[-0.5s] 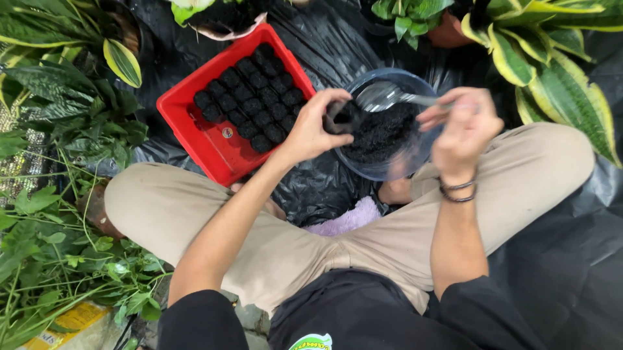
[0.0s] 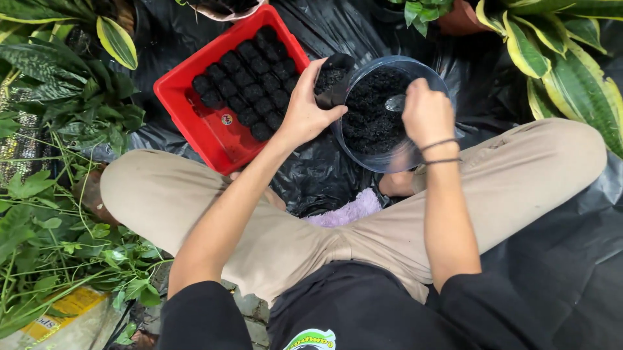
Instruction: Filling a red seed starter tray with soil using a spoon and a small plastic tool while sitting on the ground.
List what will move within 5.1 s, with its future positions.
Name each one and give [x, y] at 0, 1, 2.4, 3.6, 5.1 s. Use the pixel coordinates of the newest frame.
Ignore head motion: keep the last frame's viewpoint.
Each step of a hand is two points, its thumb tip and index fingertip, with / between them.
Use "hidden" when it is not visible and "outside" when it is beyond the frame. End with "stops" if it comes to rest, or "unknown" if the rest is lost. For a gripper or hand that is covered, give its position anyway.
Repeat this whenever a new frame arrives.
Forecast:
metal spoon: [399, 102] [375, 98] [406, 85] [384, 106] [382, 106]
small black plastic seedling bag: [332, 81] [335, 90] [355, 94] [350, 107] [347, 116]
left hand: [341, 110]/[333, 61] [338, 111]/[334, 69] [367, 119]/[367, 71] [361, 130]/[360, 88] [353, 140]/[360, 95]
right hand: [412, 90]/[415, 93] [396, 84]/[385, 90] [455, 106]/[427, 94] [435, 88]/[410, 100] [430, 84]/[406, 98]

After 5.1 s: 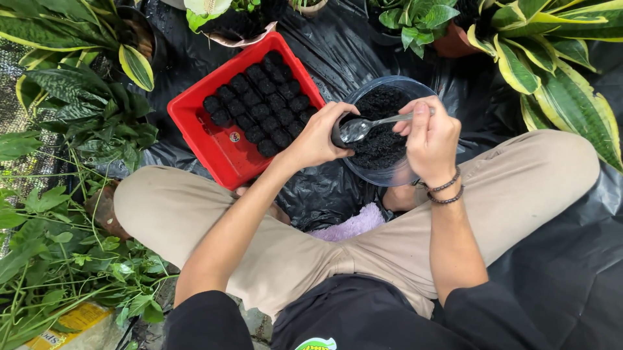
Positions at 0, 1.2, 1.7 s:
metal spoon: [380, 122] [381, 117] [400, 120]
small black plastic seedling bag: [347, 132] [342, 129] [336, 109]
left hand: [352, 155]/[359, 112] [349, 156]/[351, 109] [341, 139]/[337, 90]
right hand: [423, 102]/[402, 115] [424, 100]/[406, 111] [421, 105]/[414, 106]

